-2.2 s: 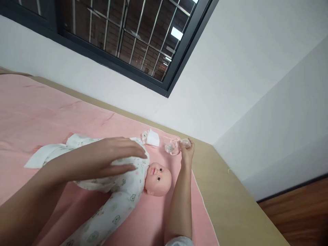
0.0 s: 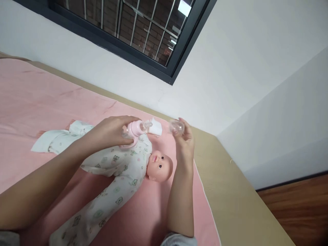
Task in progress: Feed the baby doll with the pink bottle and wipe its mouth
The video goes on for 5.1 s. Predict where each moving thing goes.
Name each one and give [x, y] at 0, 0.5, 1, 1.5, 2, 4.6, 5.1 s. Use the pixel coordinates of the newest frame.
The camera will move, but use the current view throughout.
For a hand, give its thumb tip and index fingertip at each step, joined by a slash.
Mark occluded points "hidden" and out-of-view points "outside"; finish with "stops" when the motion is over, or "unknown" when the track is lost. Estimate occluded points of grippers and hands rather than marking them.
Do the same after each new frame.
pink baby bottle: [134, 130] [125, 118] [124, 111] [123, 115] [123, 118] hidden [124, 117]
clear bottle cap: [177, 128] [178, 148] [177, 150] [177, 149] hidden [178, 149] [178, 149]
left hand: [128, 137]/[140, 123] [126, 124]/[130, 109] [128, 113]/[122, 106] unknown
right hand: [174, 128]/[179, 118] [176, 148]/[180, 143] [184, 145]/[183, 145] [183, 145]/[182, 145] [176, 142]/[171, 142] [138, 141]/[140, 147] [133, 144]/[138, 148]

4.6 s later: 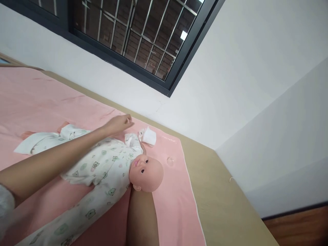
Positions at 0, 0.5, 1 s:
left hand: [134, 122]/[130, 122] [117, 127]/[119, 118] [129, 122]/[127, 117]
right hand: [129, 149]/[131, 155] [124, 151]/[129, 156] [129, 165]/[133, 166]

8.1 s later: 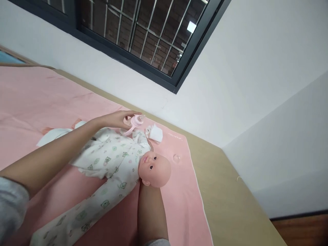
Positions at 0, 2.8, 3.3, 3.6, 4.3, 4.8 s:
pink baby bottle: [133, 123] [127, 120] stops
baby doll in white pajamas: [106, 156] [109, 169] [110, 160] stops
right hand: [150, 185]/[155, 184] [169, 148]/[165, 148] [170, 148]/[168, 145] [164, 146]/[164, 142] [164, 143]/[162, 140] [161, 147]/[165, 143]

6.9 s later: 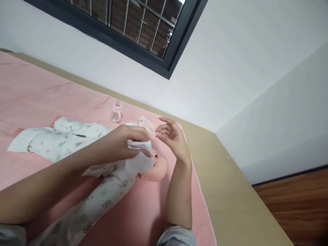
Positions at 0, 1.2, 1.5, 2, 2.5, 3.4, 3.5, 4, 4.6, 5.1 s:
left hand: [145, 149]/[147, 154] [135, 152]/[142, 159] [136, 149]/[143, 155] [138, 148]/[146, 153] [140, 146]/[147, 150] [140, 153]/[148, 156] [140, 152]/[147, 155] [134, 154]/[142, 157] [137, 155]/[138, 159] [139, 153]/[141, 156]
right hand: [156, 135]/[159, 118] [155, 139]/[154, 138] stops

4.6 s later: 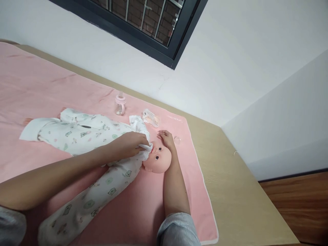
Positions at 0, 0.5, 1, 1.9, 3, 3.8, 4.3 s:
white wipe: [145, 150] [145, 149] [146, 147] [149, 150] [117, 123] [120, 110] [130, 103]
left hand: [141, 147]/[142, 151] [143, 146]/[145, 148] [142, 143]/[146, 147] [144, 146]/[152, 150] [133, 127]/[140, 129] [88, 81]/[99, 85] [78, 76]/[92, 82]
right hand: [160, 132]/[159, 132] [159, 132]/[159, 132] [160, 133]/[159, 132] [160, 133]/[159, 132] [136, 134]/[141, 127] [159, 117]/[164, 117] [158, 112]/[156, 109]

